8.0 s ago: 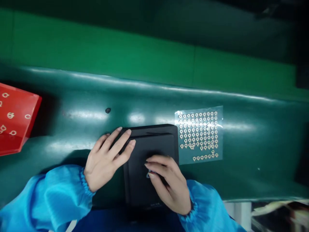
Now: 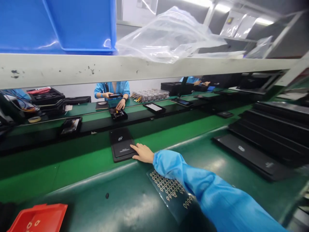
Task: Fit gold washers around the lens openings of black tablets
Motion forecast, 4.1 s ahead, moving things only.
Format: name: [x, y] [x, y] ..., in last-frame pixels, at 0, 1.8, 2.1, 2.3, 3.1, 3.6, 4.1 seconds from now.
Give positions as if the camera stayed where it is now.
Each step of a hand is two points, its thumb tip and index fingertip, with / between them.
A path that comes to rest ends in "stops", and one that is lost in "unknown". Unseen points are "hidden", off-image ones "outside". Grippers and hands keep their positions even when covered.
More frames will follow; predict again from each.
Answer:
black tablet on foam pad: [122, 143] [153, 137] stops
black tablet on foam pad: [247, 153] [251, 147] [260, 147] [251, 139] outside [171, 226] [171, 226]
small black lens cover: [107, 195] hidden hidden hidden [104, 196] [132, 199] [134, 206]
right hand: [133, 155]/[131, 147] [258, 148]/[263, 149] [262, 140]/[268, 141] [250, 131]/[254, 131] [183, 212]/[178, 193] outside/[155, 218] [164, 225]/[156, 217]

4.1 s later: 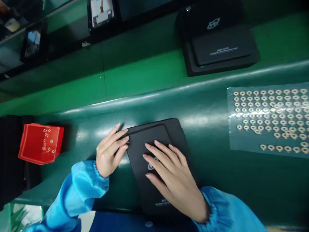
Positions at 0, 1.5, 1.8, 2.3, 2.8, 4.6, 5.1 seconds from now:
black tablet on foam pad: [157, 169] [157, 169] [157, 169] [153, 166] [161, 174] [162, 178] [162, 178]
small black lens cover: [128, 137] [114, 136] [124, 146] hidden hidden hidden [106, 134]
small gold washer: hidden hidden hidden hidden hidden [281, 145] [249, 150]
left hand: [126, 144]/[130, 139] [118, 137]/[112, 132] [124, 147]/[123, 147] [125, 146]/[131, 148] [146, 159]/[152, 162] unknown
right hand: [148, 169]/[142, 158] [149, 187]/[142, 169] [148, 187]/[143, 169] [169, 147]/[178, 124] [171, 156]/[176, 132] [305, 143]/[286, 143] [256, 150]/[255, 154]

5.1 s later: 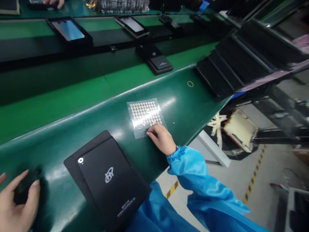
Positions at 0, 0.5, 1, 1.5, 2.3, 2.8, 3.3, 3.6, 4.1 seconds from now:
small gold washer: [147, 132] [129, 158] [88, 209] outside [80, 163] [81, 162] [83, 162] stops
right hand: [148, 131]/[149, 133] [133, 158]/[129, 160] [88, 211]/[81, 221] outside [80, 161]/[78, 167] [82, 158]/[75, 162] [105, 170]/[95, 167] [109, 177]/[103, 175] [126, 214]/[118, 203]

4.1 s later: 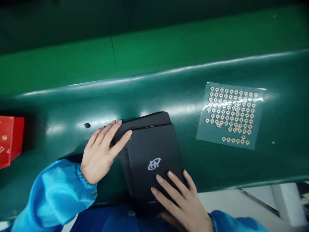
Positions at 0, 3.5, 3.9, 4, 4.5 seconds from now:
black tablet with logo: hidden outside hidden hidden [157, 167]
black foam pad: hidden hidden outside outside [162, 171]
right hand: [156, 202]/[150, 188] outside unknown

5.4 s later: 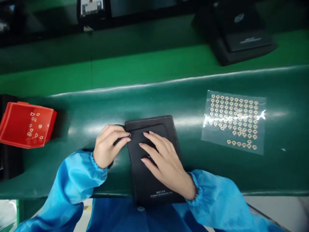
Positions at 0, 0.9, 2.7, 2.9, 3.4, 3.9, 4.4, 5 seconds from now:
small black lens cover: [129, 135] [114, 117] hidden hidden [106, 120] stops
small gold washer: [229, 142] [229, 142] [229, 142] [229, 142] [230, 137] [200, 150] [145, 164] [122, 156]
left hand: [128, 137]/[128, 133] [118, 129]/[117, 121] unknown
right hand: [145, 156]/[140, 146] [142, 157]/[137, 145] [185, 146]/[177, 139] [244, 136]/[234, 135] [235, 138]/[236, 140] [219, 154]/[212, 154] [147, 166]/[143, 169] [120, 157]/[118, 162]

